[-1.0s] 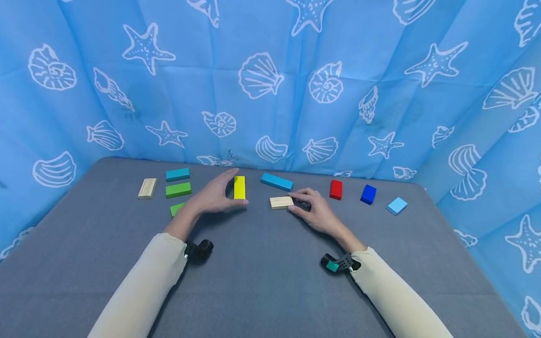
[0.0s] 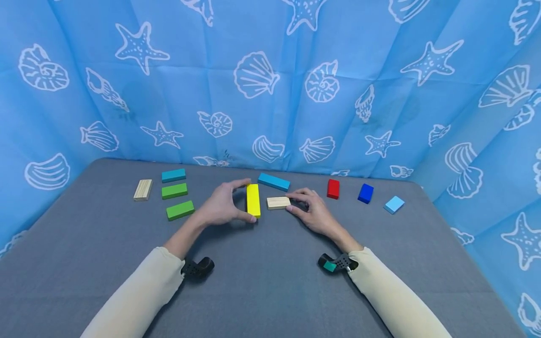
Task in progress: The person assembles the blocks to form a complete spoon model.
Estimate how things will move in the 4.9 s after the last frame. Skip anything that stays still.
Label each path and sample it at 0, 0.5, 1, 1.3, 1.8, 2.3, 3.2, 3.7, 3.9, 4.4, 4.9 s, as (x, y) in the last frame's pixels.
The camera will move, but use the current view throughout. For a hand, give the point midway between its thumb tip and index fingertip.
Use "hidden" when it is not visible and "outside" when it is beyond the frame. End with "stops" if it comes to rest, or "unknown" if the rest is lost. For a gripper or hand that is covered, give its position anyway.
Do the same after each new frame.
long yellow block: (253, 200) (268, 226) (272, 231) stops
left hand: (258, 200) (274, 225) (278, 229) (279, 231) (280, 231) (277, 226) unknown

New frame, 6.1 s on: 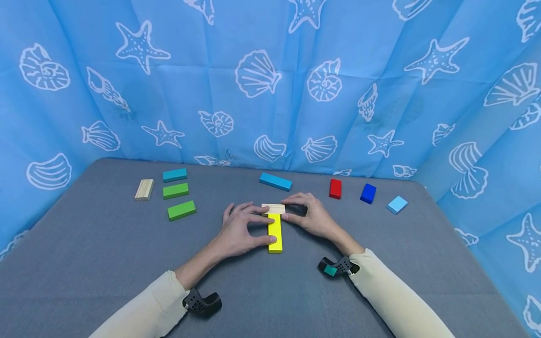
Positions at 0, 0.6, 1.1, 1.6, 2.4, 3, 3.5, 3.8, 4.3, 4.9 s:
light blue block: (397, 205) (397, 205) (397, 205) (397, 205) (397, 205) (397, 205) (398, 204) (398, 204) (393, 192) (362, 188)
right hand: (288, 210) (322, 186) (345, 182) (360, 177) (399, 192) (407, 201) (405, 203) (404, 202) (397, 191) (366, 189)

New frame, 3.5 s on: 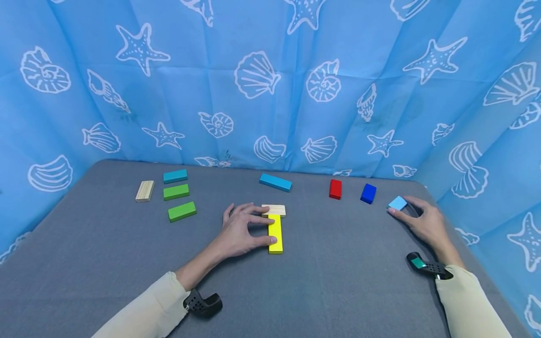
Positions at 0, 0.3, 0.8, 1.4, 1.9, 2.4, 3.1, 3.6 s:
light blue block: (397, 204) (398, 204) (392, 192) (361, 188) (332, 196) (308, 219) (283, 254) (278, 264)
right hand: (405, 202) (405, 202) (397, 191) (366, 189) (336, 198) (311, 220) (286, 253) (281, 263)

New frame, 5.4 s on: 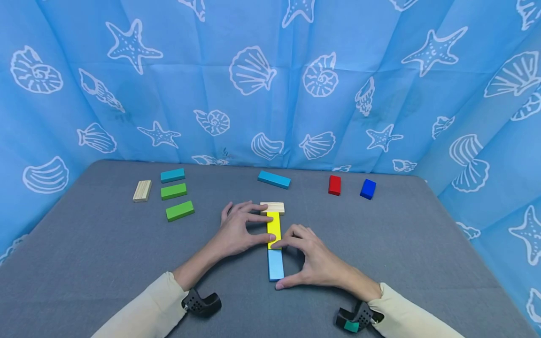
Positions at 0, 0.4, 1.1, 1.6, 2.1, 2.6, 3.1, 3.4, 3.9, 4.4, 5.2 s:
right hand: (278, 265) (284, 255) (323, 209) (350, 193) (374, 186) (379, 186) (377, 185) (376, 187) (376, 189) (376, 190) (366, 184)

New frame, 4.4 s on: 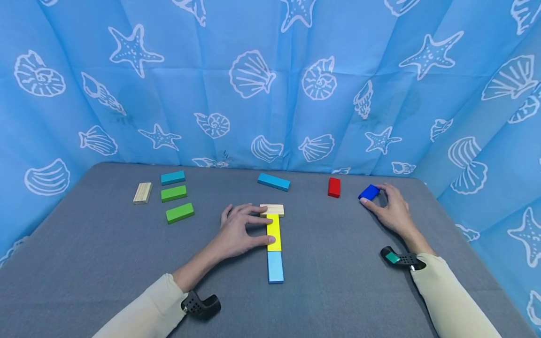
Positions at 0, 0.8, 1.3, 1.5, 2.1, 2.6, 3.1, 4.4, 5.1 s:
dark blue block: (369, 193) (359, 186) (338, 191) (328, 196) (304, 233) (297, 246) (288, 263) (278, 297) (277, 300)
right hand: (375, 192) (365, 186) (343, 191) (334, 196) (309, 232) (301, 245) (292, 262) (282, 295) (281, 301)

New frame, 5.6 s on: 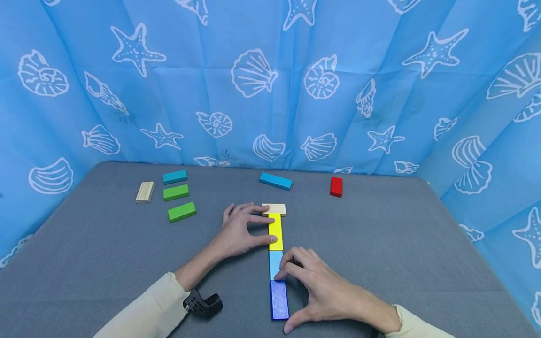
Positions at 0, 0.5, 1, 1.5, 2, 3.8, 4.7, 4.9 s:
right hand: (282, 302) (285, 287) (296, 252) (302, 209) (301, 182) (294, 184) stops

